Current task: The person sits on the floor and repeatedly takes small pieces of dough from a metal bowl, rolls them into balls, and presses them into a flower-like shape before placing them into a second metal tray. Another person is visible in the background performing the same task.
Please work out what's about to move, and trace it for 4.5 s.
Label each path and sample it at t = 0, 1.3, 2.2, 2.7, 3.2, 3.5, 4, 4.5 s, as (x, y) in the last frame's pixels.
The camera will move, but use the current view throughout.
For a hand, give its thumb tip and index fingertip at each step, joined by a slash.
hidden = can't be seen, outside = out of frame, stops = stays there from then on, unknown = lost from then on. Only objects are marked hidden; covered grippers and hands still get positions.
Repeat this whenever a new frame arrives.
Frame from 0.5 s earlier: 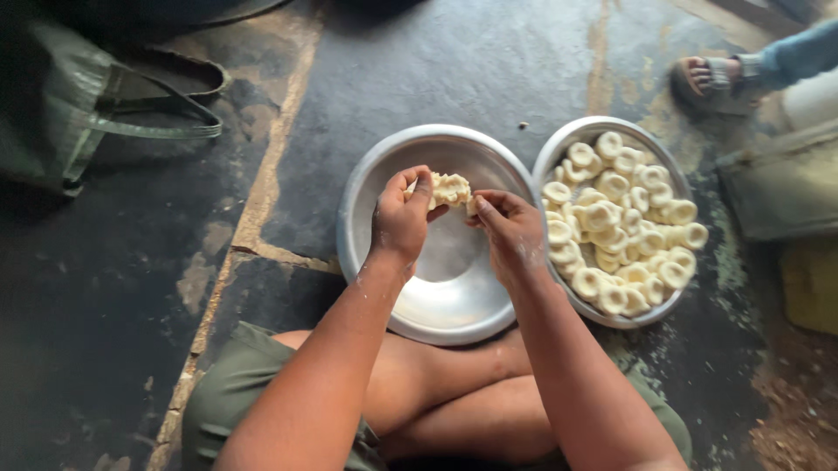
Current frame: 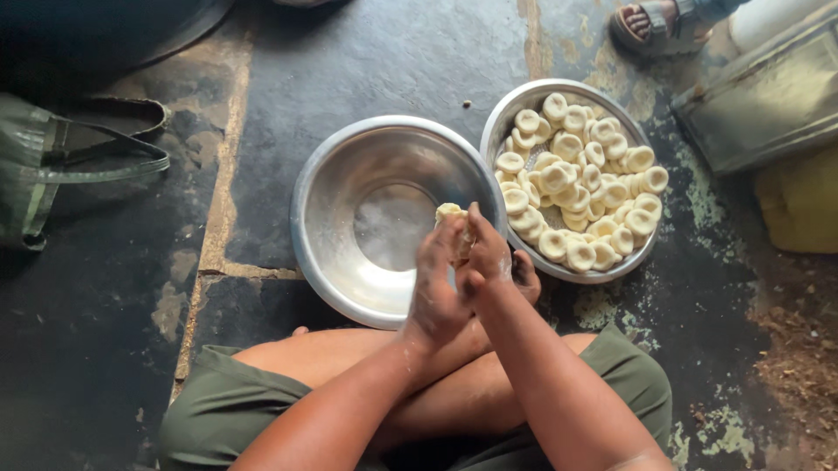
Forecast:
large lump of pale dough: (450, 217) (404, 249) (412, 242) (439, 261) (436, 262) (410, 263) (437, 257) (414, 242)
left hand: (479, 273)/(451, 225) (371, 202)/(395, 227) (392, 206)/(406, 231) (432, 238)/(424, 242) (420, 226)/(431, 244) (374, 212)/(399, 227) (408, 226)/(421, 229) (399, 215)/(412, 247)
right hand: (480, 209)/(455, 214) (445, 248)/(427, 224) (479, 223)/(433, 229) (484, 228)/(442, 228) (483, 231)/(431, 215) (452, 257)/(421, 232) (475, 224)/(434, 247) (487, 234)/(443, 222)

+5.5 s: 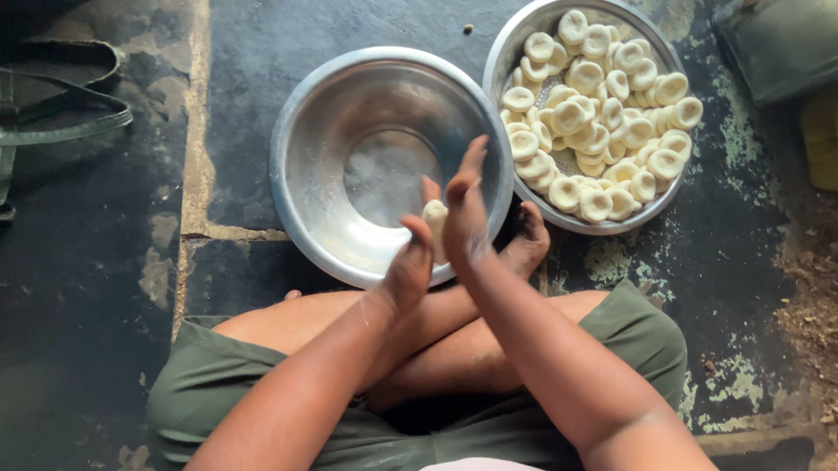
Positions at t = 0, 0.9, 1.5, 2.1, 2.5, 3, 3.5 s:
large lump of pale dough: (436, 225) (450, 246) (446, 261) (429, 237) (448, 238) (428, 232) (436, 236)
small dough piece: hidden hidden (505, 248) (417, 160) stops
small dough piece: hidden hidden hidden hidden hidden (472, 222) (422, 162)
left hand: (425, 223)/(427, 179) (459, 225)/(465, 259) (466, 233)/(466, 262) (422, 198)/(433, 189) (454, 218)/(451, 253) (447, 214)/(450, 246) (426, 190)/(445, 205)
right hand: (460, 174)/(478, 138) (449, 262)/(442, 224) (457, 255)/(465, 232) (455, 240)/(449, 204) (449, 261)/(443, 214) (448, 237)/(459, 221) (442, 250)/(437, 207)

